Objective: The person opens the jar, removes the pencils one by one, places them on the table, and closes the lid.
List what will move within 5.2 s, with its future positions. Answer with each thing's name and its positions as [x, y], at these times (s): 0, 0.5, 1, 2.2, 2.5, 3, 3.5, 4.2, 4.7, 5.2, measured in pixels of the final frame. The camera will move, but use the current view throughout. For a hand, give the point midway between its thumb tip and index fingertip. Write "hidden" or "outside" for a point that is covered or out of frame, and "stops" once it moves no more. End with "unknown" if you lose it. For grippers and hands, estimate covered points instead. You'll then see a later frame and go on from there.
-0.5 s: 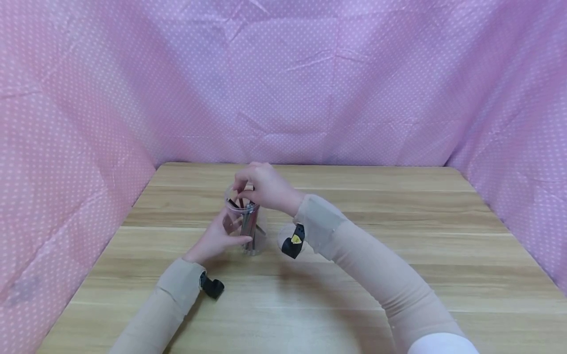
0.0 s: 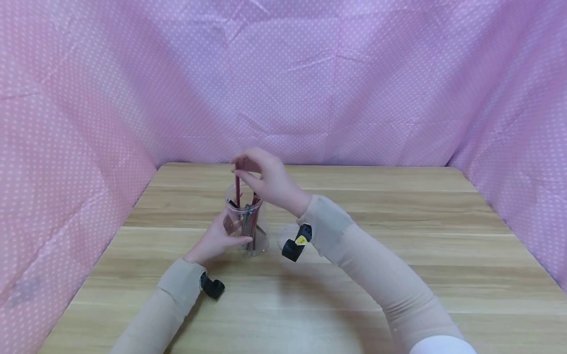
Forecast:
red striped pencil: [238, 197] [246, 181] [270, 160] [312, 217] [320, 236] [326, 250] [325, 250] [319, 251] [318, 251] [325, 253]
right hand: [229, 169] [251, 145] [284, 116] [309, 174] [314, 189] [319, 209] [316, 214] [309, 217] stops

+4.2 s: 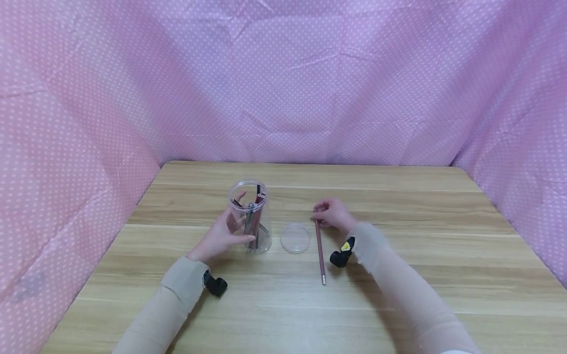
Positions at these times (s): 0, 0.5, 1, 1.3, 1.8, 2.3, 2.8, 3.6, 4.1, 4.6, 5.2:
red striped pencil: [320, 248] [319, 249] [336, 257] [325, 254] stops
right hand: [311, 215] [311, 218] [313, 215] [318, 209] [311, 207] [288, 201] [280, 191] [260, 194] [253, 195] [251, 194] [248, 196]

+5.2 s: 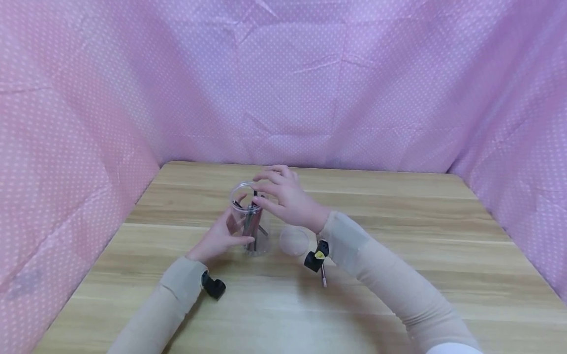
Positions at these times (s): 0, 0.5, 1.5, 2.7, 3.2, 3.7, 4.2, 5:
dark blue striped pencil: hidden hidden [248, 223] [251, 193] [258, 182] [267, 179] [262, 184] [284, 174]
right hand: [249, 195] [246, 196] [240, 200] [240, 165] [255, 147] [271, 139] [268, 146] [304, 142]

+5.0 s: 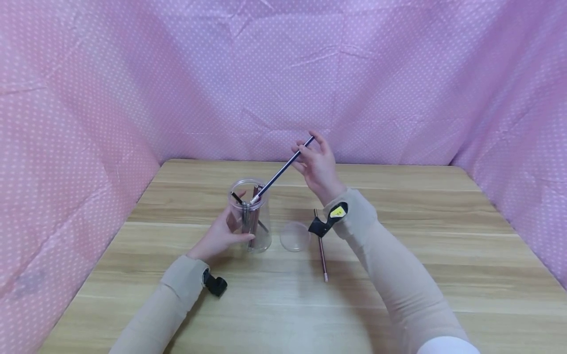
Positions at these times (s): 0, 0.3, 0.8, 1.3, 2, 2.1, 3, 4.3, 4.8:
dark blue striped pencil: [283, 170] [294, 171] [303, 209] [322, 227] [339, 236] [338, 236] [335, 242] stops
right hand: [302, 137] [313, 142] [306, 170] [316, 191] [330, 202] [330, 203] [325, 211] [320, 215] [321, 215]

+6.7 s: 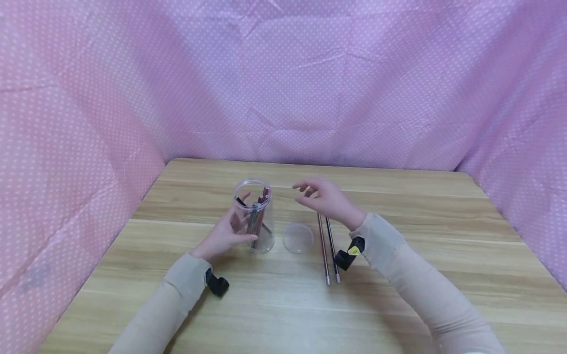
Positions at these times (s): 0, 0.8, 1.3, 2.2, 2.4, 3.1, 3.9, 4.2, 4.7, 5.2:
red striped pencil: hidden hidden hidden hidden [255, 215] [252, 211] [253, 215] [253, 214] [254, 211] [257, 181]
right hand: [292, 194] [267, 199] [262, 209] [256, 200] [255, 190] [244, 187] [241, 191] [241, 190] [243, 186] [261, 152]

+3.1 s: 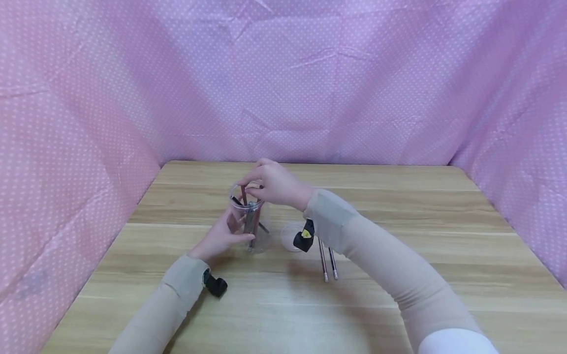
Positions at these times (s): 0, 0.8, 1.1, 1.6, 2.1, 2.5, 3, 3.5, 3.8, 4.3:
red striped pencil: [247, 213] [249, 217] [249, 216] [249, 213] [252, 183] [264, 170] [278, 166] [291, 168] [301, 174] [309, 210]
right hand: [239, 189] [236, 194] [236, 193] [237, 188] [255, 153] [279, 139] [305, 136] [318, 140] [323, 147] [316, 173]

